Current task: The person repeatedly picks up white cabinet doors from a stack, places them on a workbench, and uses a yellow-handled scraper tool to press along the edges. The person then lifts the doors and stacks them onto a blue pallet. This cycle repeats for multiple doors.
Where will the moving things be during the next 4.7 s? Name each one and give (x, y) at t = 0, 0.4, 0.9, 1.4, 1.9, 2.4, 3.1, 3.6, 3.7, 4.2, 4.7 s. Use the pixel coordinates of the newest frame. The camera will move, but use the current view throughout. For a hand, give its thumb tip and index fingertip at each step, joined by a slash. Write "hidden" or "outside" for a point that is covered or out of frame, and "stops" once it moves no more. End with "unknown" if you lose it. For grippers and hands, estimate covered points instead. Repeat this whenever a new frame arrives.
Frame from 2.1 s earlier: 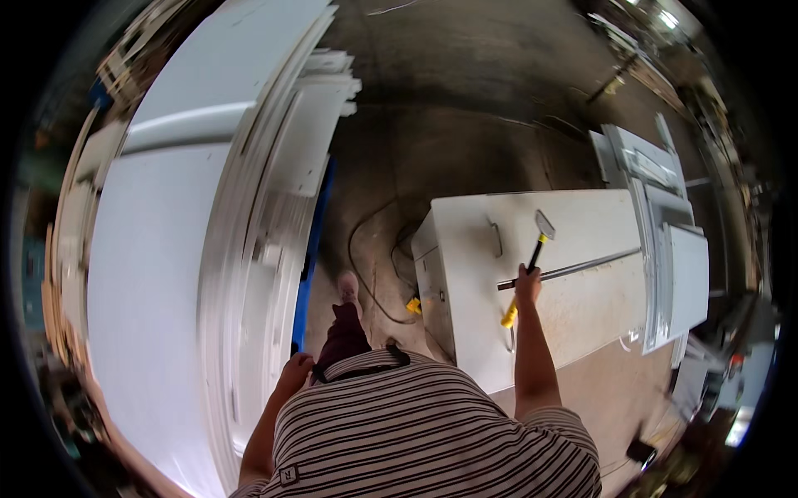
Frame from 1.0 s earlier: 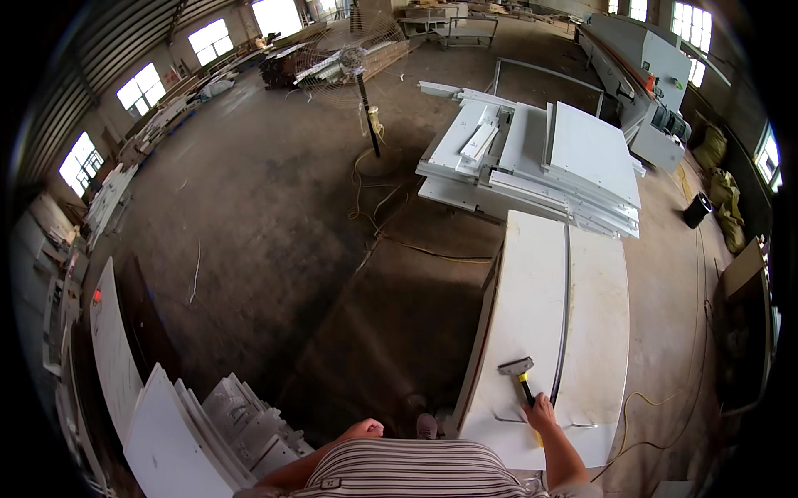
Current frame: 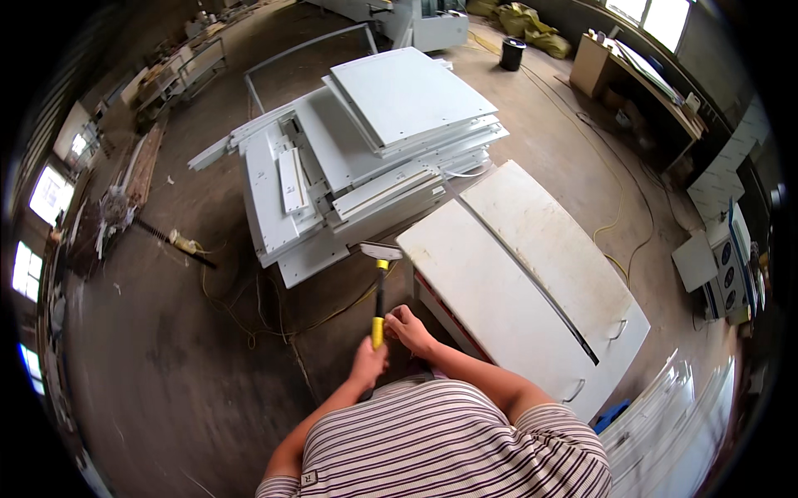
yellow-handled scraper: (379, 299) (336, 197) (335, 168) stops
large white panel with drilled holes: (411, 95) (411, 95) (411, 95) (405, 94) (402, 107) (387, 131) (391, 152) (493, 218) (516, 237) (541, 280) (515, 256)
left hand: (387, 343)/(383, 345) (343, 223)/(340, 230) (391, 164)/(371, 161) (376, 149)/(372, 151) (357, 174)/(362, 179) (319, 220)/(328, 226) (289, 247)/(300, 256) (356, 221)/(362, 234) (371, 234)/(375, 247) (373, 270)/(374, 280) (372, 286)/(373, 295)
right hand: (388, 316)/(391, 320) (457, 283)/(456, 288) (450, 326)/(448, 332) (445, 344)/(443, 349) (460, 335)/(458, 338) (479, 198)/(483, 199) (479, 232)/(475, 251) (510, 357)/(497, 369) (515, 382)/(502, 392) (509, 411)/(497, 411) (519, 422)/(510, 420)

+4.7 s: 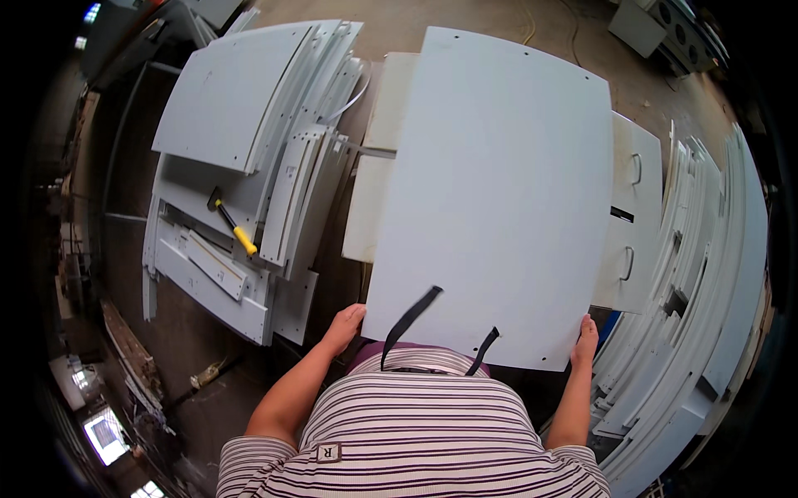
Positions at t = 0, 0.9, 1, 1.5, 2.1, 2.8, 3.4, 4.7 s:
large white panel with drilled holes: (493, 199) (432, 175) (432, 175) (432, 175) (432, 175) (432, 175) hidden hidden
white grooved panel with sticker: (231, 100) (226, 96) (226, 103) (239, 181) (276, 208) (491, 206) (521, 218) (504, 214)
left hand: (365, 308)/(373, 313) (262, 163)/(266, 166) (262, 175)/(265, 176) (296, 318)/(301, 320) (263, 328)/(282, 320) (328, 257)/(346, 260) (355, 281)/(354, 264) (393, 318)/(392, 305)
right hand: (588, 316)/(579, 317) (553, 322)/(553, 324) (548, 310)/(547, 313) (425, 128)/(430, 126) (394, 176)/(410, 189) (584, 294)/(576, 304) (577, 319)/(577, 319) (591, 335)/(583, 332)

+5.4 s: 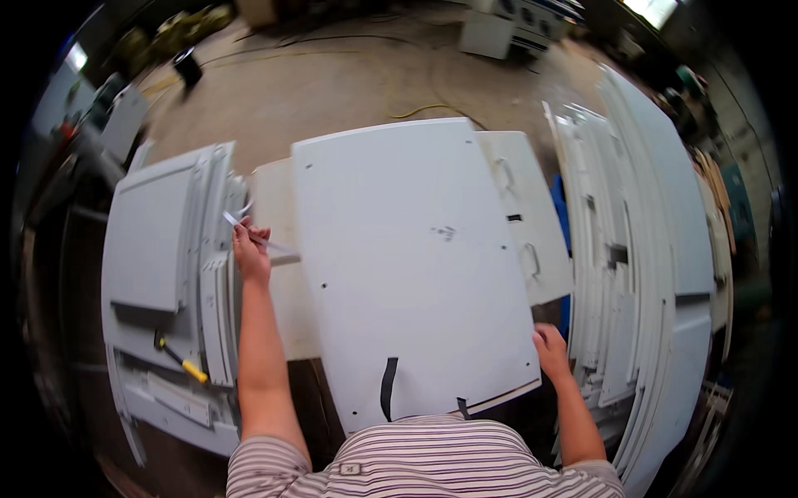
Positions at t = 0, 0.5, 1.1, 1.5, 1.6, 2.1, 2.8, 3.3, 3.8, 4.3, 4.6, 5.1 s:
white grooved panel with sticker: (411, 268) (411, 268) (411, 268) (411, 268) (411, 268) (411, 268) (421, 263) (418, 264) (420, 262) (412, 224) (403, 215) (404, 219)
white plastic strap: (264, 242) (439, 216) (492, 210) (421, 163) (427, 139) (400, 167) stops
white plastic strap: hidden hidden hidden hidden hidden hidden hidden hidden hidden (268, 265) (268, 265) (235, 274)
left hand: (238, 225)/(249, 221) (349, 237)/(351, 268) (446, 213)/(431, 245) (326, 298)/(315, 275) (316, 337)/(302, 320) (352, 411)/(338, 407) (352, 397)/(344, 395) (354, 393)/(347, 395) (356, 388)/(352, 395) (329, 367)/(326, 372) (334, 355)/(321, 351) (253, 273)/(259, 274)
right hand: (533, 337)/(539, 322) (522, 213)/(528, 202) (565, 200)/(561, 198) (524, 196)/(514, 200) (527, 199)/(519, 200) (544, 325)/(549, 318) (525, 354)/(521, 356) (522, 354)/(517, 355) (524, 361)/(519, 359) (522, 317)/(513, 319) (530, 312)/(519, 319) (539, 320)/(531, 327)

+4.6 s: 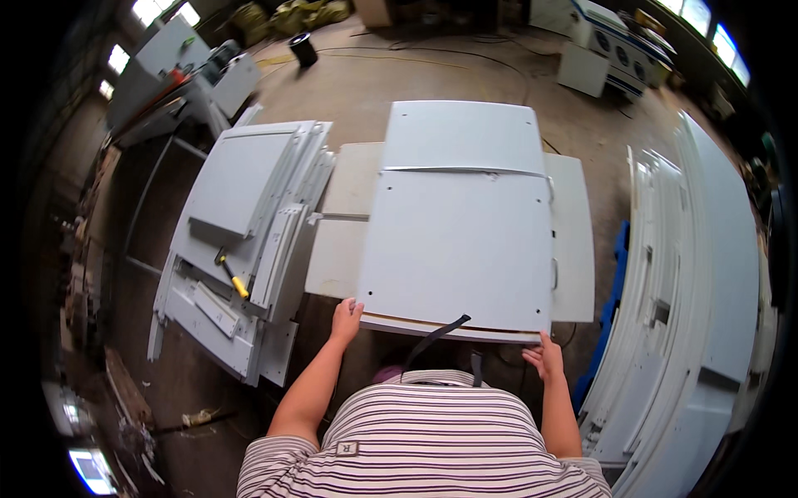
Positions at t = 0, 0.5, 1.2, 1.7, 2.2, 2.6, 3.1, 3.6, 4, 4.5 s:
white plastic strap: (337, 217) (309, 217) (457, 212) (508, 219) (506, 213) (482, 211) (475, 222) stops
left hand: (361, 306)/(353, 301) (324, 224)/(329, 228) (398, 216)/(395, 222) (420, 193)/(414, 203) (422, 204)/(414, 213) (399, 206)/(395, 202) (351, 320)/(340, 322) (369, 288)/(372, 303) (414, 265)/(419, 280) (452, 265)/(457, 283)
right hand: (543, 332)/(533, 338) (550, 343)/(541, 349) (515, 208)/(520, 207) (582, 230)/(575, 235) (574, 231)/(575, 229) (546, 233)/(549, 229) (573, 295)/(574, 302) (537, 310)/(546, 317) (538, 304)/(546, 312) (535, 301)/(543, 309)

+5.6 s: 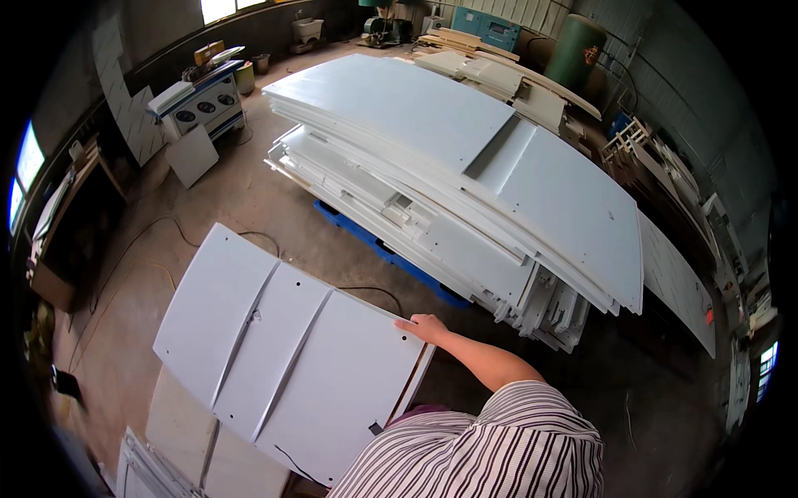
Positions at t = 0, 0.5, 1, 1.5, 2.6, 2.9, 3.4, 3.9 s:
white grooved panel with sticker: (284, 351) (278, 352) (296, 349) (397, 260) (561, 163) (559, 149) (547, 179) (544, 178)
left hand: (293, 432)/(312, 425) (281, 459)/(296, 450) (280, 447)/(290, 440) (282, 326)/(293, 329) (505, 159)/(494, 157) (494, 233)/(490, 217) (394, 365)/(392, 359) (382, 460)/(380, 460)
right hand: (397, 323)/(420, 332) (386, 297)/(398, 305) (334, 290)/(353, 297) (482, 271)/(480, 287) (596, 211)/(605, 215) (554, 231)/(564, 217) (559, 240)/(561, 223) (564, 245)/(557, 219)

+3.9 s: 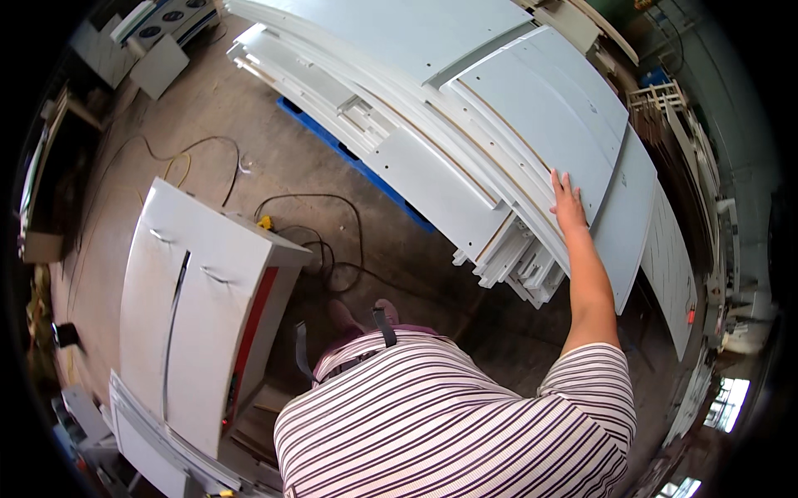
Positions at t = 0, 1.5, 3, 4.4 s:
white grooved panel with sticker: (549, 118) hidden hidden (500, 155)
square white panel: (151, 461) (151, 461) (152, 456) (169, 413)
left hand: (309, 400)/(309, 398) (340, 449)/(343, 445) (188, 463)/(191, 459) (224, 487)/(229, 475)
right hand: (557, 205)/(555, 172) (407, 334)/(413, 333) (254, 383)/(260, 378) (167, 351)/(182, 347)

